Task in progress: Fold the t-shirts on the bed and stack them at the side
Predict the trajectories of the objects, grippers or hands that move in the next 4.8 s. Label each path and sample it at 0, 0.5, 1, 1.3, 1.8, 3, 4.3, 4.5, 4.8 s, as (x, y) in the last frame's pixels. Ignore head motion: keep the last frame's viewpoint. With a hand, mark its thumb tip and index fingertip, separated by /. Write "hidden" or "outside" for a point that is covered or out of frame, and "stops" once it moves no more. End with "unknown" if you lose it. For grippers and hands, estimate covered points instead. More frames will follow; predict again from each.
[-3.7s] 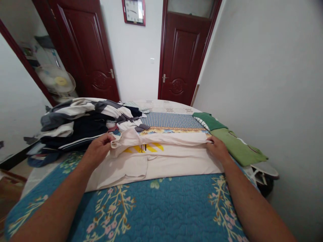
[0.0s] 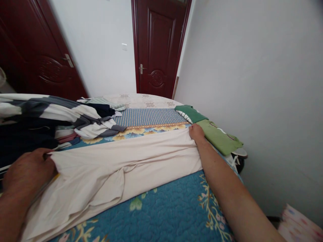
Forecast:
right hand: (191, 127)/(192, 128) (189, 131)/(190, 130) (199, 143)/(198, 140) (197, 142)/(197, 143) (196, 144)/(194, 139) (196, 137)/(194, 132) (205, 145)/(199, 140) (205, 141)/(201, 137) (195, 131)/(195, 133)

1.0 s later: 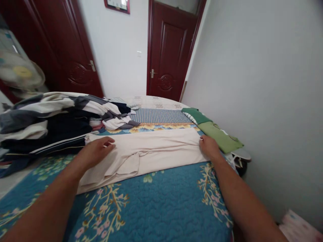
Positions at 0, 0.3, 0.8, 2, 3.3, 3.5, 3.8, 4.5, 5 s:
left hand: (115, 145)/(114, 144) (119, 151)/(118, 149) (119, 152)/(117, 148) (122, 152)/(123, 153) (119, 152)/(119, 155) (120, 152)/(120, 155) (120, 153)/(120, 155) (120, 153)/(120, 155) (118, 150)/(118, 144)
right hand: (202, 140)/(201, 138) (200, 139)/(200, 141) (199, 141)/(197, 137) (200, 135)/(198, 131) (207, 143)/(202, 138) (207, 139)/(204, 136) (199, 130)/(198, 132) (197, 130)/(198, 131) (194, 135)/(194, 135)

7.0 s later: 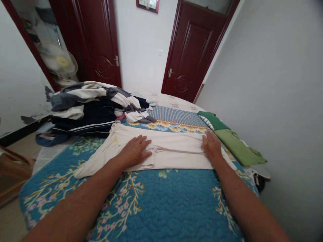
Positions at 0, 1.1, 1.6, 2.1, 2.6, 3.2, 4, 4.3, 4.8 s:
left hand: (150, 153)/(150, 141) (125, 158)/(131, 150) (125, 146)/(129, 144) (123, 147)/(128, 148) (130, 147)/(127, 150) (123, 143)/(126, 146) (126, 134)/(126, 136) (119, 142)/(128, 135) (124, 138)/(131, 135)
right hand: (204, 136)/(203, 131) (171, 155)/(166, 148) (139, 156)/(135, 152) (135, 155)/(137, 150) (145, 142)/(143, 145) (144, 146)/(141, 147) (150, 138)/(149, 140) stops

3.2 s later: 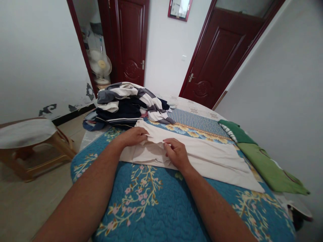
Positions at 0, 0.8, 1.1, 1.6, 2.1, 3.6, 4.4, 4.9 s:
left hand: (147, 138)/(149, 141) (152, 129)/(151, 132) (144, 136)/(152, 131) (147, 134)/(153, 132) unknown
right hand: (165, 144)/(162, 144) (171, 137)/(170, 139) (173, 136)/(170, 138) (173, 137)/(171, 138) (171, 138)/(169, 140) (168, 146)/(167, 148) (170, 143)/(169, 147) (169, 144)/(169, 139)

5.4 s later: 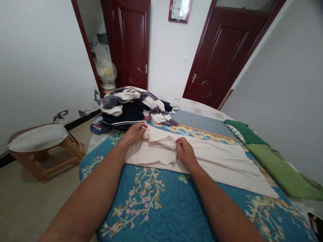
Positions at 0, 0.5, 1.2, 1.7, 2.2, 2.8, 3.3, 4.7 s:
left hand: (147, 129)/(148, 128) (150, 130)/(150, 126) (154, 137)/(152, 140) (152, 131)/(154, 128) (148, 129)/(149, 126) (159, 143)/(161, 138) (166, 146)/(168, 144) (167, 146)/(167, 141)
right hand: (178, 144)/(176, 143) (179, 143)/(176, 142) (178, 144)/(174, 143) (179, 144)/(175, 139) (177, 145)/(174, 141) (179, 148)/(178, 144) (176, 152)/(177, 152) (177, 152)/(177, 152)

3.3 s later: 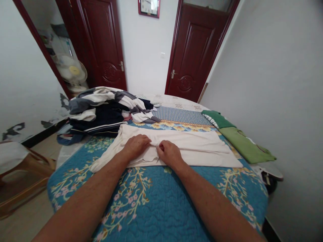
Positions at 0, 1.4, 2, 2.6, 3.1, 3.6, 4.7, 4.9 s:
left hand: (149, 144)/(151, 142) (150, 144)/(150, 140) (142, 139)/(138, 135) (159, 142)/(156, 132) (161, 143)/(157, 132) stops
right hand: (159, 148)/(160, 148) (160, 148)/(160, 148) (159, 149)/(160, 143) (229, 143)/(227, 139) (221, 142)/(223, 142) (225, 140)/(224, 142) (213, 130)/(213, 130) (217, 131)/(216, 131)

